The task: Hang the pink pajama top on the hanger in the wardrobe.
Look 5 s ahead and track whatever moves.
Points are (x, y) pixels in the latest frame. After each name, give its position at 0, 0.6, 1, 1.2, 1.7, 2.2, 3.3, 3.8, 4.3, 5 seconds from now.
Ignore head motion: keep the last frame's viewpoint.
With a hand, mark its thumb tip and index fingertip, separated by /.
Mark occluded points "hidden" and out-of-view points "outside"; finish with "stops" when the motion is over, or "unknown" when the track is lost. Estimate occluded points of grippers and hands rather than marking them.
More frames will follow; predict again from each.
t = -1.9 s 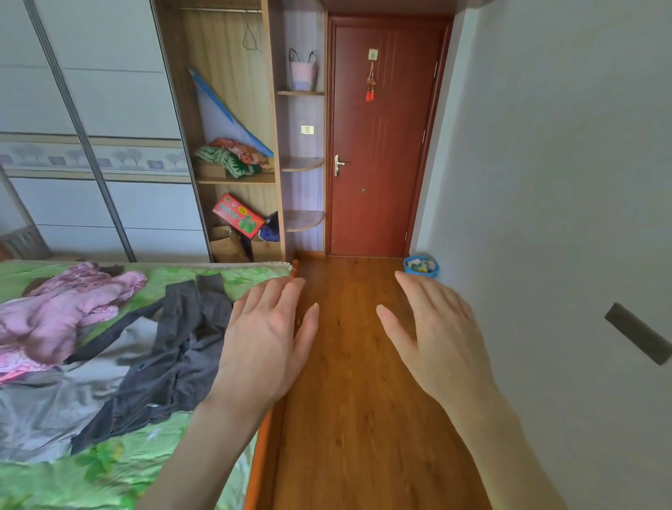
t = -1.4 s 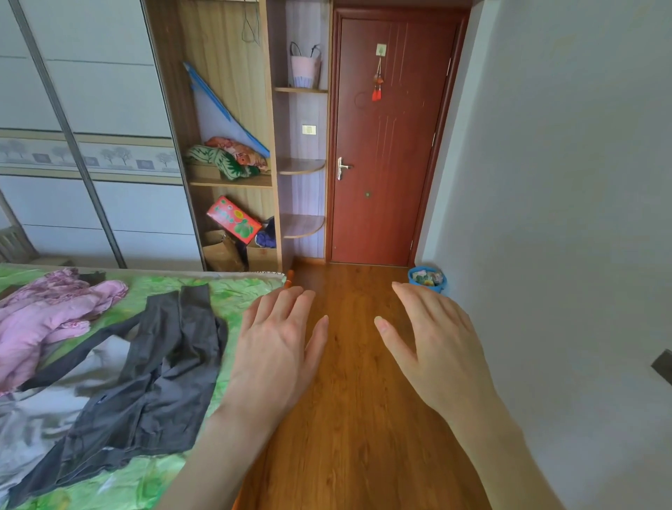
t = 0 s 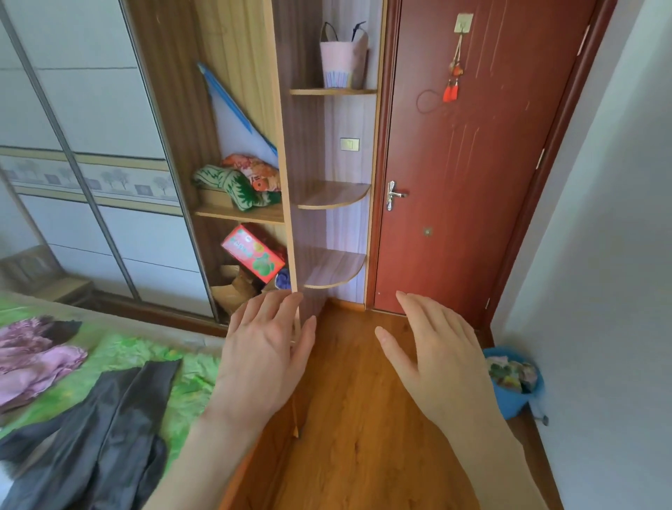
left hand: (305, 318)/(297, 300) (296, 226)/(290, 221) (302, 194)/(296, 189) (300, 191)/(294, 186) (290, 168)/(282, 167) (256, 169)/(248, 167) (143, 175)/(131, 176) (107, 173)/(95, 174) (68, 171)/(54, 173) outside
right hand: (383, 331)/(399, 303) (339, 219)/(346, 213) (326, 185)/(331, 183) (319, 186)/(324, 183) (301, 166)/(299, 165) (267, 163)/(263, 159) (158, 163)/(154, 161) (117, 162)/(112, 159) (78, 161)/(71, 158) outside

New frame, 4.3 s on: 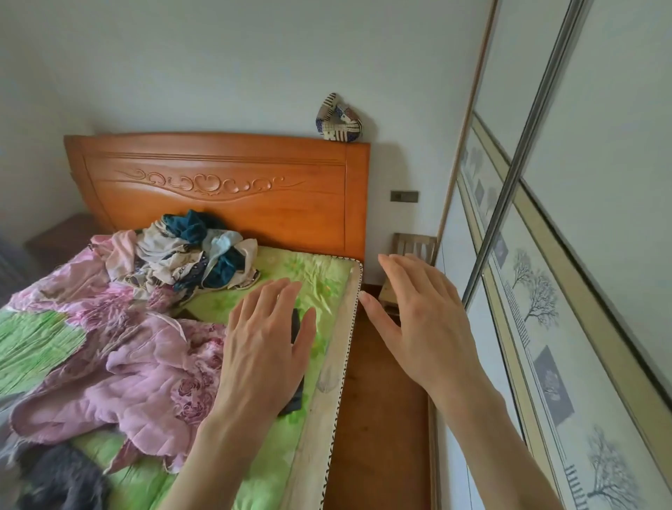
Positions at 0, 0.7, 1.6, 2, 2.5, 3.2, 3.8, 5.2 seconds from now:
pink floral pajama top: (131, 384) (131, 384) (131, 384) (131, 384) (131, 384) (131, 384) (175, 362) (192, 313)
left hand: (309, 312)/(296, 289) (211, 280)/(194, 272) (193, 302)/(175, 299) (196, 352)/(179, 356) (217, 403)/(202, 406) (230, 418)/(196, 413) (225, 370)/(207, 373) (143, 244)/(141, 247)
right hand: (367, 293)/(385, 259) (238, 244)/(242, 222) (220, 271)/(212, 262) (214, 313)/(206, 304) (222, 371)/(217, 360) (201, 370)/(219, 358) (188, 325)/(189, 327) (199, 263)/(200, 252)

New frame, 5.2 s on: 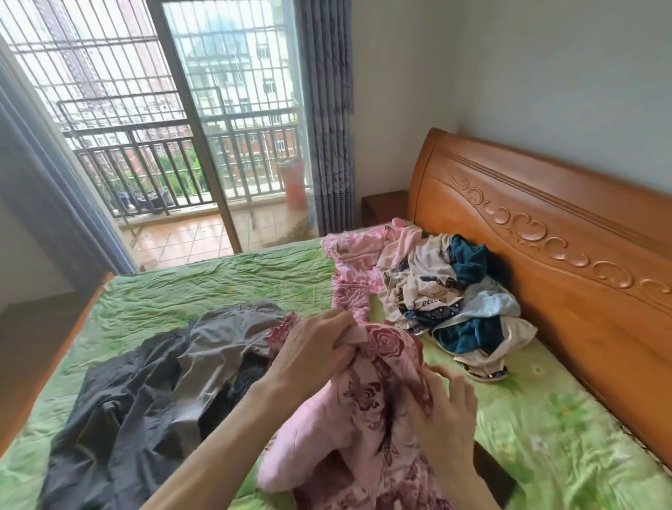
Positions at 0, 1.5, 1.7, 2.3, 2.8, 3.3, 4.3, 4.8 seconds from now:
pink floral pajama top: (362, 421) (355, 346) (354, 344) (363, 368) (348, 380) (354, 389) (242, 443) (206, 460)
left hand: (351, 339)/(347, 340) (264, 291)/(266, 270) (269, 290)/(270, 289) (306, 296)/(284, 290) (277, 290)/(269, 293) (291, 319)/(253, 325) (157, 343)/(152, 368) (99, 338)/(75, 362)
right hand: (406, 389)/(422, 370) (411, 235)/(410, 224) (402, 234)/(401, 222) (384, 255)/(408, 242) (373, 281)/(399, 268) (370, 290)/(383, 279) (285, 376)/(294, 369) (266, 403)/(305, 395)

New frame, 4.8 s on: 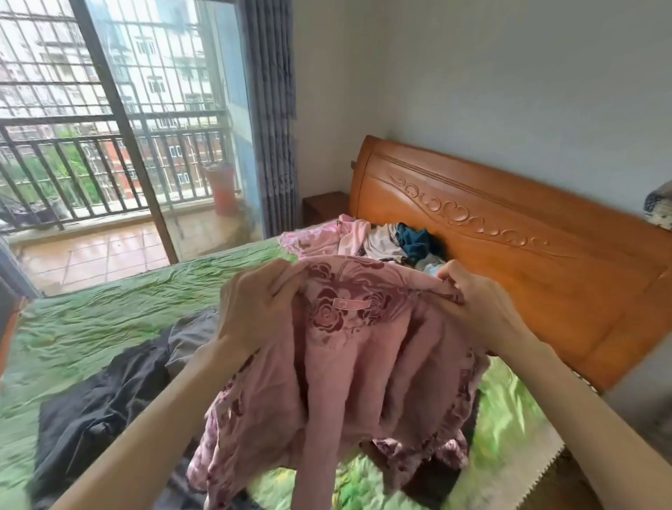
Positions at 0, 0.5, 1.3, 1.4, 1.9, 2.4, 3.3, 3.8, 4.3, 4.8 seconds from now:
pink floral pajama top: (346, 368) (416, 483) outside outside hidden hidden hidden hidden hidden hidden
left hand: (303, 269)/(280, 291) (308, 308)/(285, 332) (444, 441)/(392, 461) (495, 478)/(439, 482) unknown
right hand: (422, 293)/(439, 287) (475, 360)/(491, 364) outside outside unknown

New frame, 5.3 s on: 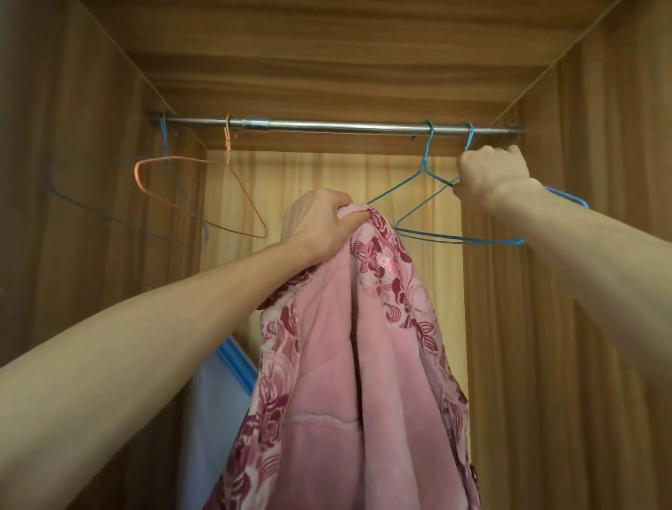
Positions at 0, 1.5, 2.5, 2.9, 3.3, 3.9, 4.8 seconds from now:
pink floral pajama top: (352, 373) (310, 412) (261, 468) (292, 472) (287, 507) outside (292, 483)
teal-blue wire hanger: (441, 205) (426, 291) (423, 348) (366, 388) (369, 404) (346, 362) (322, 340)
left hand: (369, 208)/(348, 227) (319, 251)/(290, 272) (288, 276)/(247, 289) (308, 282)/(284, 306) (344, 319)/(323, 349) (322, 311)/(301, 327) (296, 299)/(267, 325)
right hand: (466, 182)/(469, 181) (416, 237)/(435, 262) (393, 294)/(434, 312) (333, 316)/(358, 353) (347, 321)/(358, 362) (402, 345)/(369, 337) (420, 412)/(417, 405)

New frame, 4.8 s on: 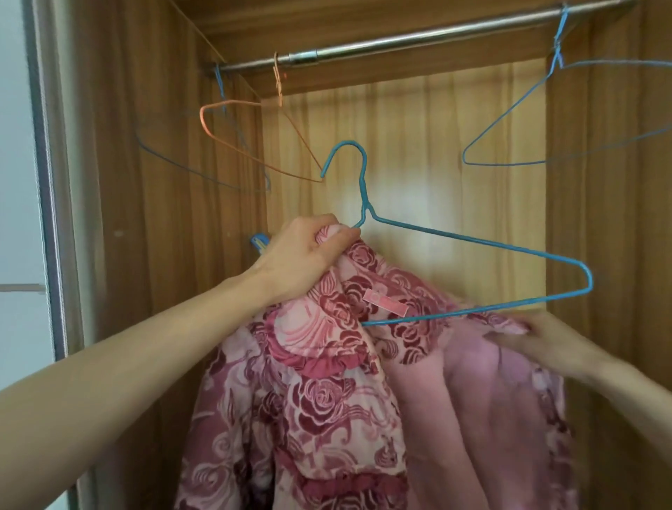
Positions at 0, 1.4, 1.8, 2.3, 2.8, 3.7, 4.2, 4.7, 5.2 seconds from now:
pink floral pajama top: (362, 389) (421, 377) (398, 368) (401, 372) (424, 359) (433, 287) (462, 254) (437, 225) (387, 221)
teal-blue wire hanger: (383, 268) (378, 272) (379, 262) (398, 261) (440, 248) (439, 139) (432, 78) (403, 103) (355, 122)
left hand: (356, 227)/(330, 254) (355, 231)/(333, 234) (365, 222)/(340, 239) (381, 215)/(357, 226) (395, 180)/(371, 208) (416, 111)/(387, 116) (386, 129)/(356, 102) (394, 128)/(359, 129) (334, 129)/(313, 139)
right hand: (487, 339)/(484, 332) (542, 254)/(532, 236) (495, 231)/(503, 225) (450, 246)/(452, 237) (445, 203)/(449, 201) (496, 107)/(525, 105) (481, 18)/(510, 1) (433, 44)/(448, 44) (380, 81)/(388, 77)

